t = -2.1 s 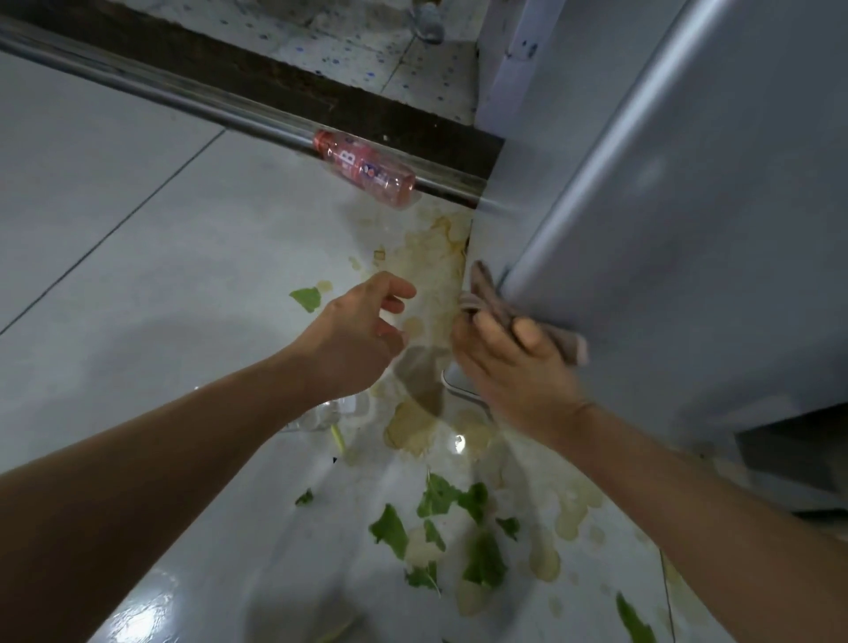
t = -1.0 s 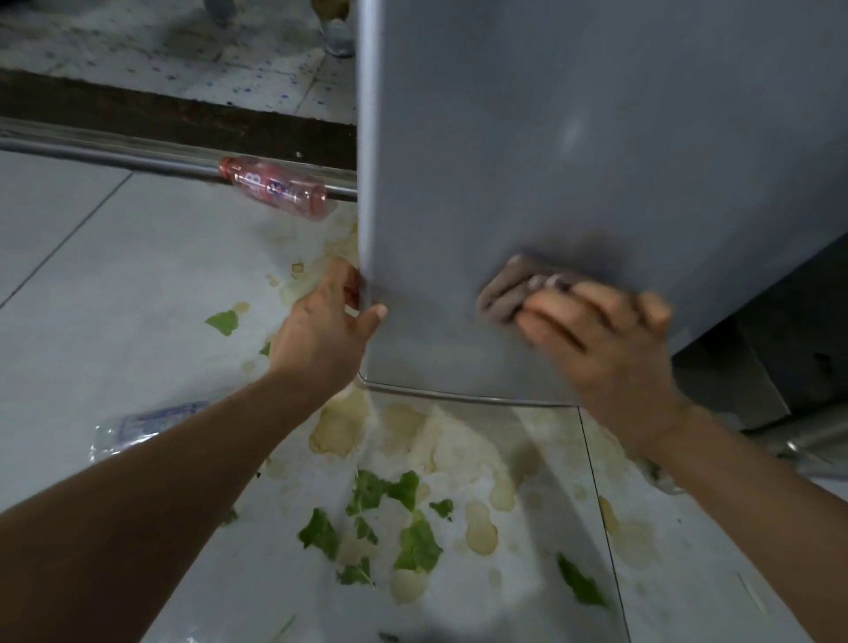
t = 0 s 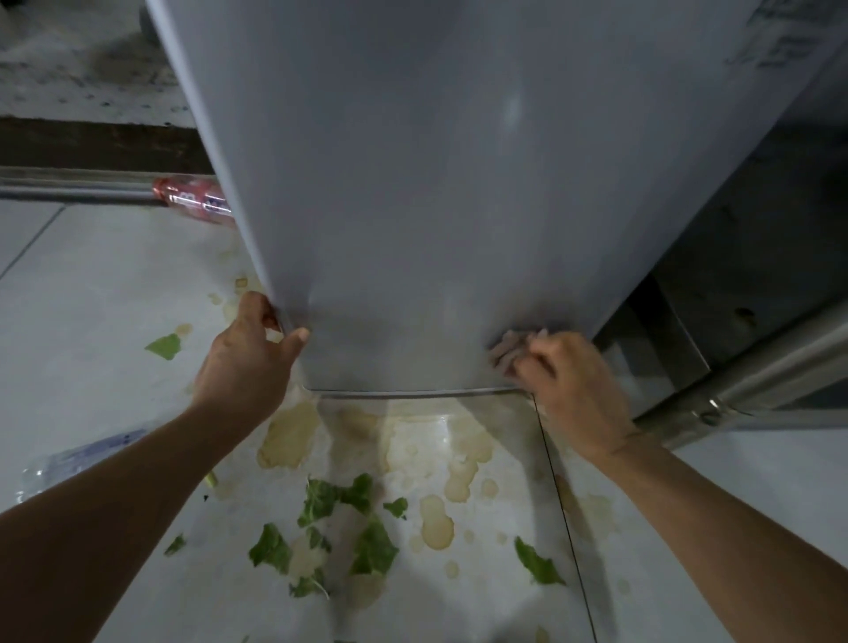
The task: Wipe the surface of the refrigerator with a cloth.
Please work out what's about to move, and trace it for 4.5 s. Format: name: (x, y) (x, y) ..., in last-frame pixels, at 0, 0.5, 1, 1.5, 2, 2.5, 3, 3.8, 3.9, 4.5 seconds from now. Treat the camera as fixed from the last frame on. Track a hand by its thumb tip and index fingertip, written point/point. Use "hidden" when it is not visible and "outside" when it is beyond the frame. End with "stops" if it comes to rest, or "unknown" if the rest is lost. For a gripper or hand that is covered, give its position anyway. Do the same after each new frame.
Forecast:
brown cleaning cloth: (522, 351) (553, 358) (580, 346) (560, 355) (458, 360) (477, 378) (306, 380) (302, 403) (312, 406) (497, 404)
left hand: (305, 322)/(282, 315) (304, 324)/(282, 317) (304, 325)/(281, 316) (306, 325)/(283, 315) (296, 332)/(280, 324) (292, 336)/(283, 336) (240, 343)/(264, 311) (256, 351)/(269, 318) (274, 349)/(278, 311) (302, 339)/(282, 328)
right hand: (518, 379)/(518, 355) (551, 368)/(571, 350) (564, 350)/(609, 330) (548, 362)/(588, 352) (449, 369)/(489, 353) (474, 373)/(507, 357) (311, 370)/(345, 364) (293, 377)/(341, 391) (309, 385)/(347, 393) (530, 379)/(535, 392)

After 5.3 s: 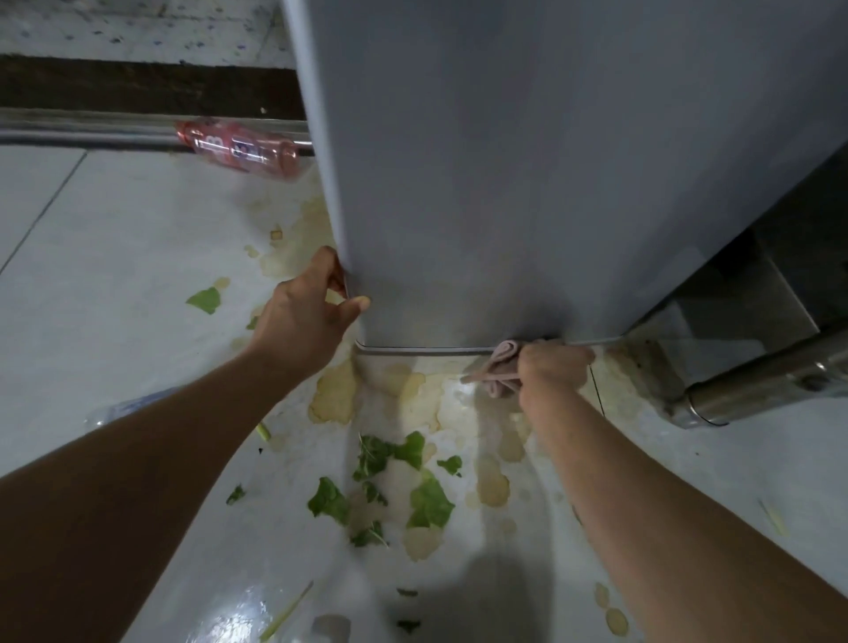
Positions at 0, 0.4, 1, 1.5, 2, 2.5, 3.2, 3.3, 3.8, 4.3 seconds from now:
brown cleaning cloth: (506, 366) (442, 372) (322, 383) hidden hidden hidden hidden hidden hidden hidden
left hand: (365, 295)/(343, 275) (323, 310)/(347, 287) (226, 334)/(242, 293) unknown

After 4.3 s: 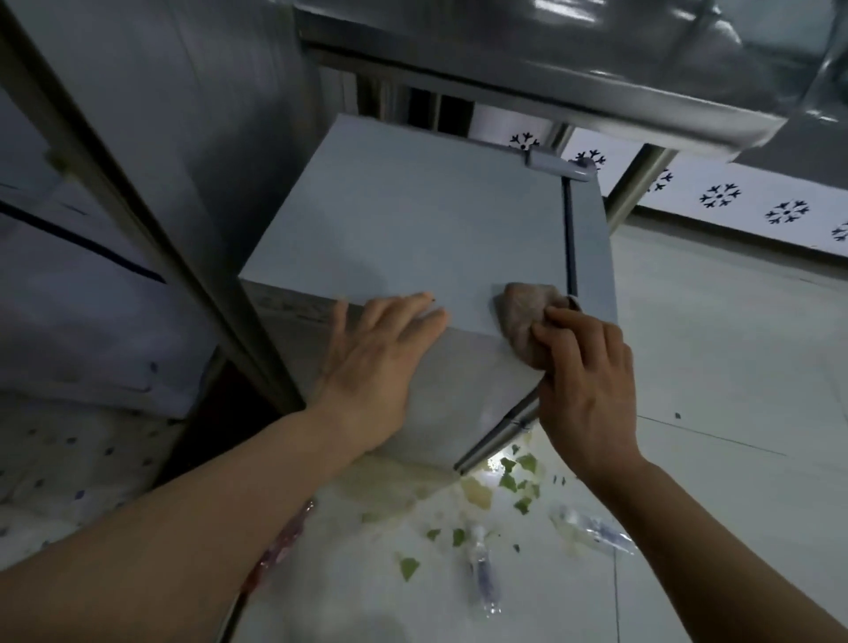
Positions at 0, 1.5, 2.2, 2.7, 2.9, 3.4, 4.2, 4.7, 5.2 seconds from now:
brown cleaning cloth: (533, 320) (501, 385) (434, 328) (364, 312) (345, 357) (316, 342) (314, 371) (346, 366) (403, 362)
left hand: (399, 373)/(443, 305) (356, 337)/(351, 278) (305, 314)/(287, 265) (290, 317)/(271, 270) (277, 328)/(257, 288) (255, 347)/(214, 306) (243, 375)/(214, 338) (312, 371)/(276, 326) (317, 367)/(278, 332)
right hand: (562, 367)/(547, 332) (504, 413)/(504, 389) (433, 349)/(435, 311) (363, 333)/(351, 301) (359, 383)/(332, 359) (334, 364)/(297, 348) (317, 403)/(299, 379) (358, 390)/(335, 367) (412, 385)/(395, 366)

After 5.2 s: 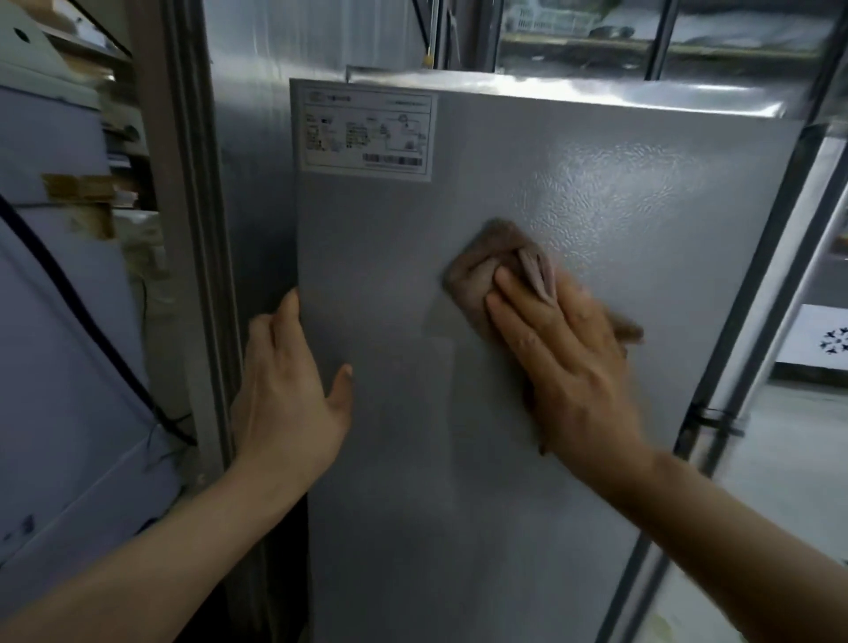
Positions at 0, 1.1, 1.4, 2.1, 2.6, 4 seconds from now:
brown cleaning cloth: (514, 281) (757, 290) (657, 476) (558, 508) (438, 518) (311, 385)
left hand: (354, 359)/(302, 283) (348, 408)/(289, 345) (346, 444)/(290, 386) (355, 454)/(292, 388) (338, 462)/(313, 415) (222, 524)/(235, 473)
right hand: (528, 340)/(503, 285) (710, 339)/(775, 263) (638, 537)/(643, 471) (578, 546)/(543, 510) (462, 546)/(426, 515) (322, 421)/(294, 380)

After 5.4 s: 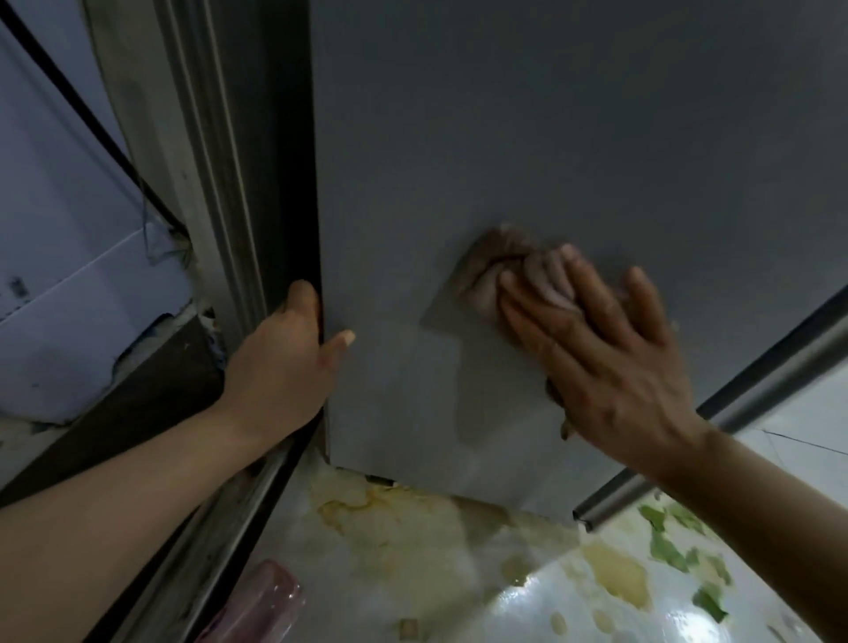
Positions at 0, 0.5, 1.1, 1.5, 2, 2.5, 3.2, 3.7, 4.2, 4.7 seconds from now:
brown cleaning cloth: (527, 278) (592, 338) (712, 357) (642, 442) (649, 404) (522, 374) (386, 403) (341, 328) (330, 452) (397, 458)
left hand: (351, 322)/(324, 316) (347, 329)/(319, 319) (358, 344)/(316, 325) (364, 344)/(321, 320) (354, 364)/(329, 334) (341, 373)/(320, 356) (307, 412)/(328, 370) (265, 420)/(288, 381) (270, 434)/(287, 399) (345, 410)/(325, 388)
right hand: (553, 335)/(524, 276) (625, 380)/(589, 341) (743, 392)/(710, 354) (660, 474)/(636, 445) (651, 433)/(652, 398) (535, 414)/(511, 373) (406, 428)/(368, 405) (366, 362)/(328, 329) (353, 484)/(315, 472) (425, 478)/(385, 462)

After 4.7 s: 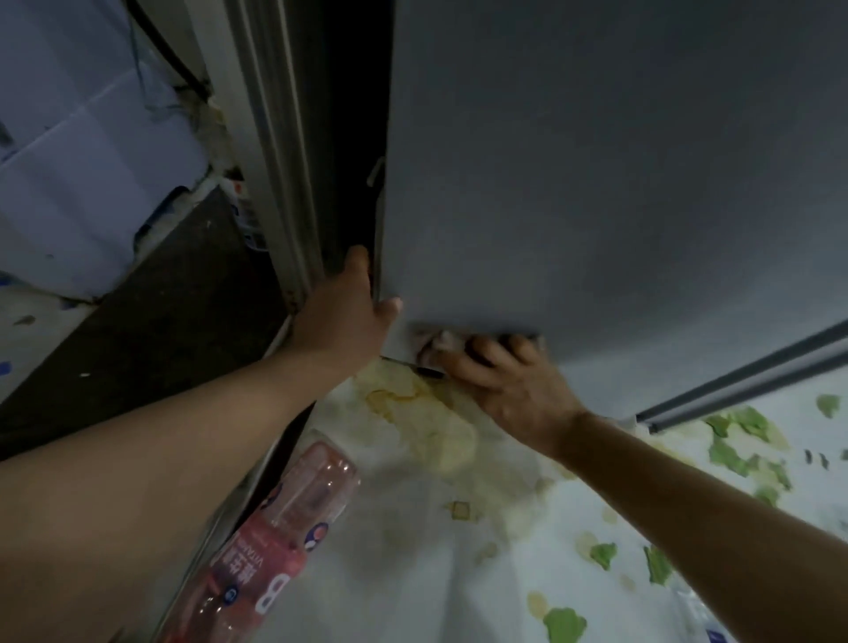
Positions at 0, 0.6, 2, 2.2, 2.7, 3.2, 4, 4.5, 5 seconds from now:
brown cleaning cloth: (453, 350) (546, 385) (611, 422) (603, 415) (489, 381) (394, 343) (547, 399) (649, 421) (798, 433)
left hand: (398, 294)/(373, 269) (404, 303)/(367, 277) (387, 318)/(362, 317) (386, 319)/(364, 308) (356, 341)/(377, 309) (325, 347)/(339, 315) (379, 375)/(392, 347) (466, 394)/(483, 364) (591, 400)/(605, 357)
right hand: (484, 373)/(440, 354) (594, 410)/(534, 393) (683, 457)/(632, 433) (675, 445)/(615, 422) (516, 389)/(472, 378) (413, 379)/(379, 366) (564, 433)/(520, 400) (659, 463)/(634, 437) (796, 502)/(808, 426)

